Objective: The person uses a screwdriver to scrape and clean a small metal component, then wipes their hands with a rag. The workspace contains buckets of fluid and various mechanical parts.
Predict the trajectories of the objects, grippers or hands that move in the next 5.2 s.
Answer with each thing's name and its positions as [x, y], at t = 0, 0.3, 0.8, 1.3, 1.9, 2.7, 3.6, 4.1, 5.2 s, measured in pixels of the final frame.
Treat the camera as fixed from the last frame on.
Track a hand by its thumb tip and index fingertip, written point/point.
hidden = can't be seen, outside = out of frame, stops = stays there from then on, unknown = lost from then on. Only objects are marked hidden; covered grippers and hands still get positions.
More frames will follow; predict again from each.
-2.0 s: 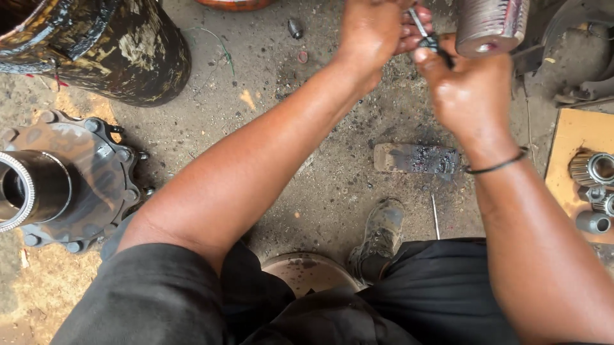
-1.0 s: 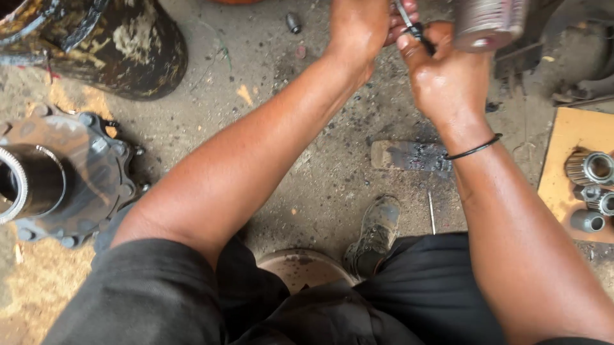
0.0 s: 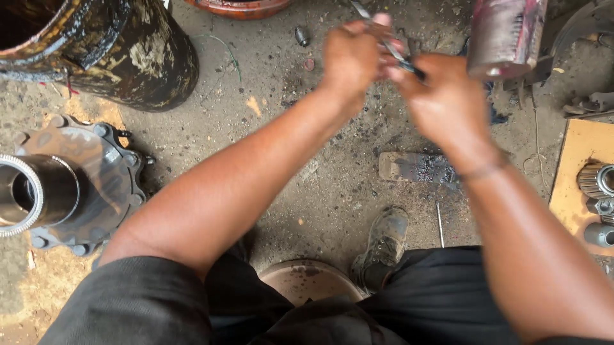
black-handled screwdriver: [400, 59] [404, 40] [397, 45] [398, 44] [396, 36] [391, 31] [378, 24] [412, 15] [399, 20]
left hand: [382, 22]/[388, 30] outside/[402, 12] outside/[393, 10] outside/[400, 12] outside outside/[395, 2] outside/[382, 2] outside outside
right hand: [384, 67]/[410, 83] [399, 52]/[417, 68] [391, 56]/[400, 75] [393, 64]/[394, 70] [385, 65]/[403, 43] [388, 65]/[398, 59] [369, 52]/[367, 47] [408, 44]/[409, 37] [395, 46]/[394, 46]

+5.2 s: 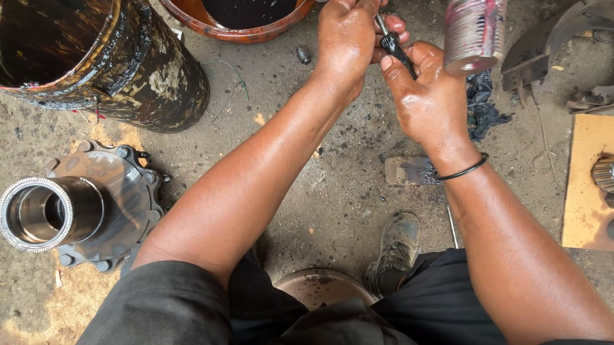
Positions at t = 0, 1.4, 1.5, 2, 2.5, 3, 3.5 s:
black-handled screwdriver: [387, 35] [358, 49] [363, 28] [354, 57] [360, 49] [359, 51] [348, 63]
left hand: outside/[386, 3] outside/[360, 17] outside/[360, 10] [345, 1]/[359, 17] [348, 1]/[356, 16] outside/[370, 14] [352, 5]/[361, 25]
right hand: [384, 60]/[384, 60] [352, 74]/[364, 60] [356, 72]/[368, 48] [350, 95]/[361, 64] [352, 84]/[365, 68] [362, 99]/[365, 70] [348, 104]/[351, 86]

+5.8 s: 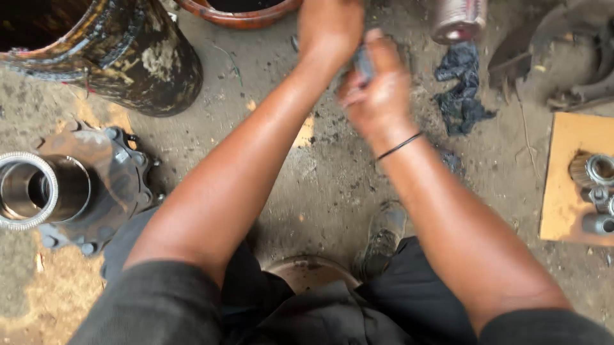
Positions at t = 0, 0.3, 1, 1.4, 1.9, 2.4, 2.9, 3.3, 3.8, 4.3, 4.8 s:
black-handled screwdriver: [362, 53] [352, 51] [363, 54] [368, 55] [373, 46] [357, 43] [367, 47] [373, 48] [368, 41] [373, 34] [377, 41]
right hand: [377, 27]/[365, 52] [363, 67]/[354, 85] [373, 66]/[362, 83] [378, 62]/[368, 84] [382, 50]/[380, 77] [363, 50]/[369, 79] [377, 51]/[370, 80] [385, 41]/[375, 75] [403, 54]/[386, 64] [416, 24]/[391, 35] [395, 39]/[389, 63]

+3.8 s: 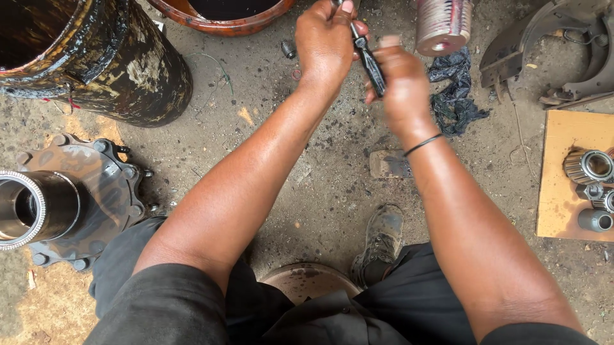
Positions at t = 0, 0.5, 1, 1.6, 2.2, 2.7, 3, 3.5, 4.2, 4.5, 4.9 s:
black-handled screwdriver: [358, 39] [363, 32] [367, 39] [372, 37] [350, 58] [370, 45] [359, 51] [358, 52] [347, 49] [359, 46] [342, 72]
left hand: [349, 2]/[357, 13] outside/[361, 8] [357, 5]/[365, 20] [358, 5]/[367, 16] outside/[338, 13] [362, 2]/[367, 19] [348, 1]/[357, 22] [340, 8]/[352, 26] [343, 0]/[350, 19] outside/[355, 18] [336, 37]/[340, 57]
right hand: [393, 52]/[377, 63] [406, 21]/[381, 32] [385, 37]/[380, 62] [389, 37]/[388, 60] [350, 39]/[347, 60] [365, 56]/[366, 73] [350, 69]/[361, 70] [350, 74]/[358, 76] [332, 80]/[346, 57] [361, 91]/[376, 60] [343, 108]/[354, 87]

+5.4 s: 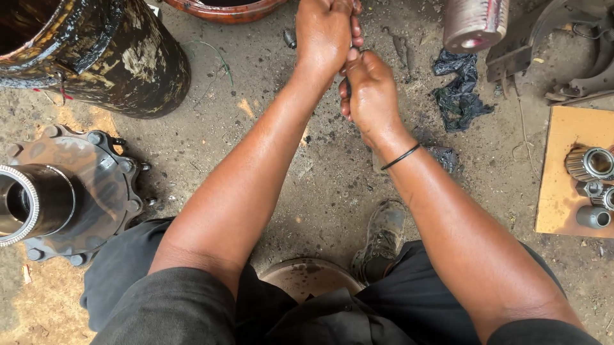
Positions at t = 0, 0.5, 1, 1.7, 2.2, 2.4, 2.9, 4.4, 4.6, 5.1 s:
black-handled screwdriver: [349, 50] [343, 82] [342, 65] [343, 76] [348, 57] [343, 73] [340, 75] [351, 25] [355, 23] [364, 23]
left hand: outside/[355, 17] [334, 46]/[328, 58] [345, 0]/[350, 24] [343, 8]/[350, 34] [346, 1]/[352, 29] outside/[357, 26] [345, 1]/[350, 31] outside outside outside
right hand: [355, 58]/[346, 76] [338, 97]/[338, 105] [343, 65]/[332, 83] [360, 77]/[338, 86] [346, 84]/[311, 81] [353, 78]/[315, 80] [355, 66]/[322, 65] [345, 43]/[346, 51] [348, 46]/[354, 57] [364, 59]/[381, 19]

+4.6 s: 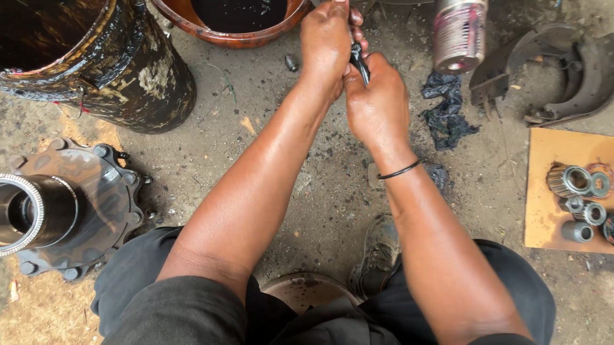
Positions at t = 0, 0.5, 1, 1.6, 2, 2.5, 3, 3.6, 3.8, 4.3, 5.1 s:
black-handled screwdriver: [355, 47] [364, 48] [364, 51] [367, 50] [349, 48] [368, 45] [358, 49] [362, 52] [358, 53] [355, 29] [354, 34]
left hand: outside/[354, 18] [349, 1]/[365, 25] [347, 4]/[360, 28] [348, 3]/[362, 27] outside/[347, 27] outside/[360, 27] outside/[355, 27] [345, 3]/[356, 33] outside/[353, 30] outside/[364, 24] [353, 16]/[361, 32]
right hand: [349, 66]/[355, 76] [364, 77]/[378, 44] [363, 76]/[371, 42] [365, 67]/[369, 40] [343, 63]/[346, 37] [362, 62]/[358, 37] [351, 66]/[355, 40] [362, 71]/[367, 41] [355, 68]/[365, 37] [362, 69]/[366, 26] [356, 57]/[358, 28]

